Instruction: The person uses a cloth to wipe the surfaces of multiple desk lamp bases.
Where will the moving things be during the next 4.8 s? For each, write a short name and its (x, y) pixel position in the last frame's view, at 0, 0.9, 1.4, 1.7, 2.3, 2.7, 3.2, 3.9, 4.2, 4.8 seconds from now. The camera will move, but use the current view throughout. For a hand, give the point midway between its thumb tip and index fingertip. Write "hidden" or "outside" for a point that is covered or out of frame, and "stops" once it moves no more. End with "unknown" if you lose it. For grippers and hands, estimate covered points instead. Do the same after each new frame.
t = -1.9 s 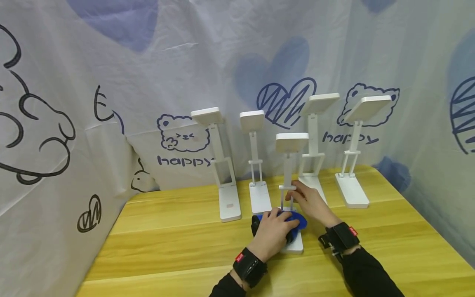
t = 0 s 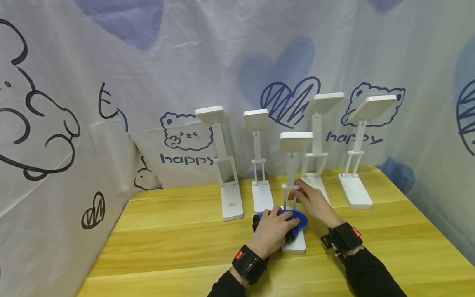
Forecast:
blue and black cloth: (294, 222) (287, 246) (282, 228) (287, 220) (297, 231) (290, 245) (279, 230) (296, 221) (297, 230) (288, 242)
left hand: (291, 221) (277, 236) (276, 220) (282, 216) (291, 226) (280, 236) (275, 225) (290, 223) (290, 229) (279, 237)

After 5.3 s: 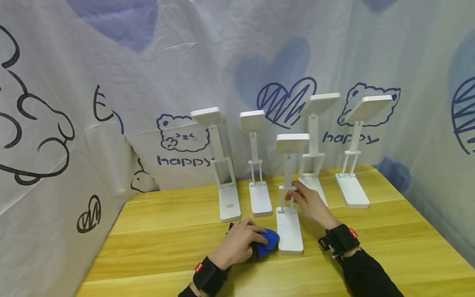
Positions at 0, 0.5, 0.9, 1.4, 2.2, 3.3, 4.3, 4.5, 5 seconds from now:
blue and black cloth: (264, 243) (252, 236) stops
small white folding desk lamp: (287, 180) (288, 180) (287, 180) (288, 180) (287, 179) (286, 164) (283, 152) stops
left hand: (257, 236) (248, 230) (247, 230) (245, 225) (246, 226) (249, 230) stops
right hand: (284, 188) (285, 186) (288, 203) (282, 218) (277, 235) (279, 214) (275, 195) (279, 185) (308, 172)

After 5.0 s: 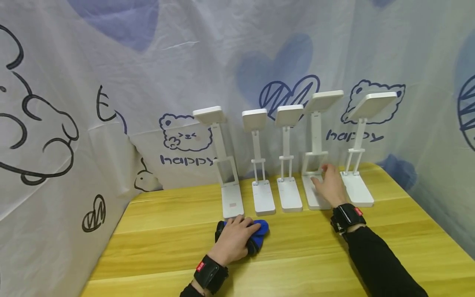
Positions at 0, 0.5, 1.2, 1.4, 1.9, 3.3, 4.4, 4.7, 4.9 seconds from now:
blue and black cloth: (255, 236) (255, 236) (255, 236) (255, 236) (255, 235) (256, 235) (294, 227) (303, 223) (308, 220)
large white folding desk lamp: (317, 146) (316, 147) (321, 152) (321, 155) (324, 163) (322, 172) (321, 178) stops
right hand: (311, 171) (318, 151) (322, 157) (323, 160) (326, 168) (319, 190) (316, 196) stops

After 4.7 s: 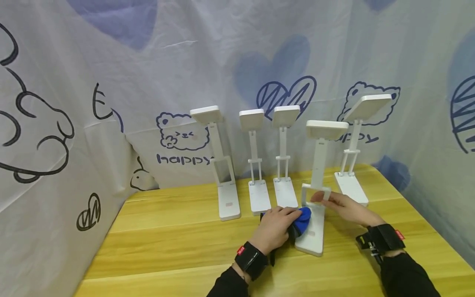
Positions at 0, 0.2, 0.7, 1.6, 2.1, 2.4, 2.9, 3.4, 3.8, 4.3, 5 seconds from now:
blue and black cloth: (298, 223) (303, 220) (316, 215) (312, 241) (310, 222) (315, 216) (320, 224) (315, 245) (304, 246) (306, 226) (318, 217)
left hand: (291, 215) (296, 214) (308, 212) (306, 233) (304, 218) (308, 214) (315, 221) (308, 238) (296, 236) (300, 222) (312, 216)

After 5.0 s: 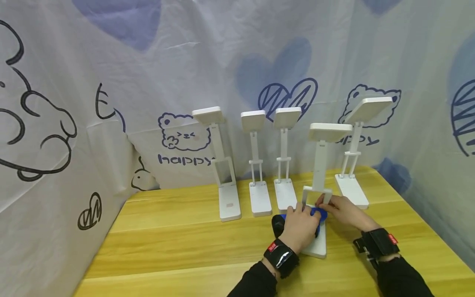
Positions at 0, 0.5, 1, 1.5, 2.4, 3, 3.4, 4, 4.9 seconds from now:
blue and black cloth: (318, 219) (324, 235) (315, 247) (307, 237) (316, 218) (322, 232) (318, 247) (304, 240) (317, 219)
left hand: (312, 218) (319, 230) (307, 240) (300, 231) (310, 216) (316, 227) (310, 241) (297, 234) (311, 218)

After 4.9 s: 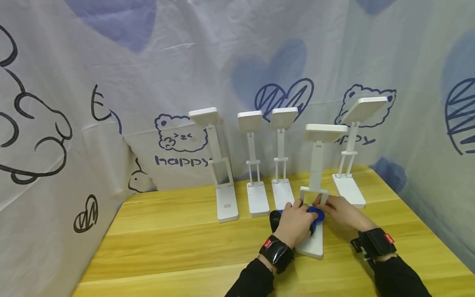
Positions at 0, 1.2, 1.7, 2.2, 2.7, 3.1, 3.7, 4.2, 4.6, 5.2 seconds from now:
blue and black cloth: (315, 219) (294, 246) (283, 245) (273, 244) (268, 241) (262, 239) stops
left hand: (309, 218) (287, 238) (276, 235) (268, 233) (263, 231) (258, 228) stops
right hand: (310, 204) (311, 204) (310, 203) (310, 203) (310, 203) (310, 203) (316, 213) (298, 222) (289, 240) (296, 237)

